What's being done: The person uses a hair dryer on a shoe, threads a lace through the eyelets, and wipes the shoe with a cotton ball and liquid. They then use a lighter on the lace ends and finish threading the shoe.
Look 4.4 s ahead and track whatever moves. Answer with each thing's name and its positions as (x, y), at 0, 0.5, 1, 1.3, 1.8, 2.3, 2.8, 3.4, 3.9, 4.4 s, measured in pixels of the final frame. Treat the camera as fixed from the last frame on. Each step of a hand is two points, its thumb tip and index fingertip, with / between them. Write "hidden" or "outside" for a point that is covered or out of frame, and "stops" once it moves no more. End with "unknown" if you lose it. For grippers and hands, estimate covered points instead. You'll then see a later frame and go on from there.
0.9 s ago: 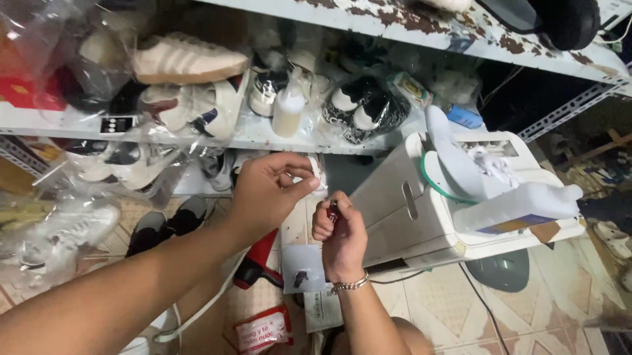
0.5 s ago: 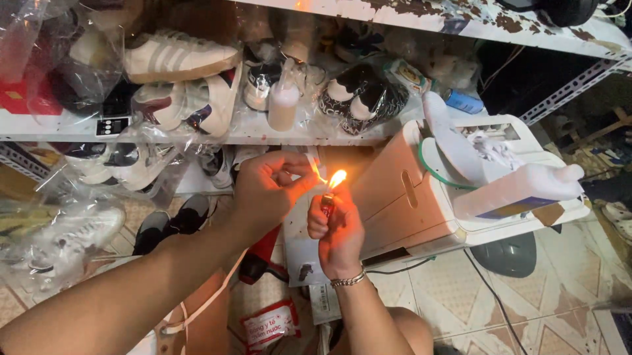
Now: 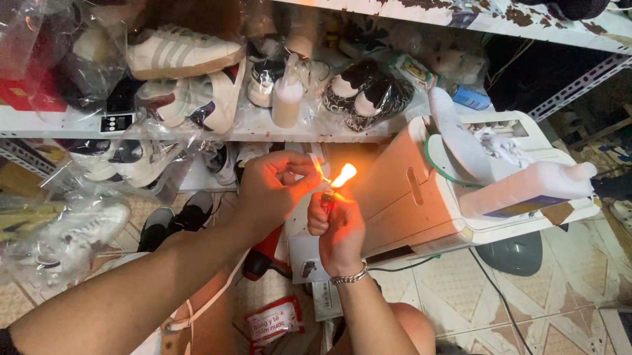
red lighter: (327, 203) (329, 206) (353, 202) (352, 205) (335, 209) (332, 205) (329, 208) (328, 207) (352, 203) (349, 207)
white shoelace: (226, 284) (226, 288) (224, 286) (224, 285) (225, 288) (225, 289) (224, 289) (225, 289) (227, 280) (249, 272)
right hand: (338, 192)/(327, 209) (340, 196)/(328, 188) (330, 192)/(330, 190) (335, 194)/(337, 181) (347, 193)/(332, 187) (346, 193)/(336, 185) (341, 195)/(336, 189) (341, 197)/(335, 189) (332, 190)/(329, 193) (336, 191)/(338, 194)

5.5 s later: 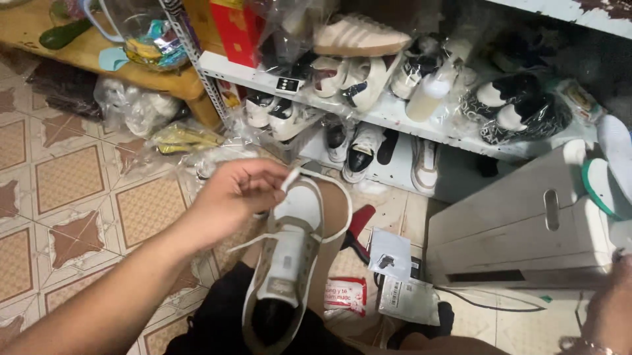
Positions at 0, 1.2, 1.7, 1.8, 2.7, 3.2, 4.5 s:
white shoelace: (342, 190) (326, 179) stops
left hand: (279, 197)/(293, 178) (277, 209)/(280, 201) (275, 211)/(281, 207) (274, 212)/(282, 207) (277, 213)/(280, 205) stops
right hand: outside/(622, 252) (287, 287)/(293, 270) (296, 288)/(299, 271) (296, 288)/(299, 271) (295, 288)/(297, 270) (294, 288)/(297, 270) (292, 226)/(296, 229)

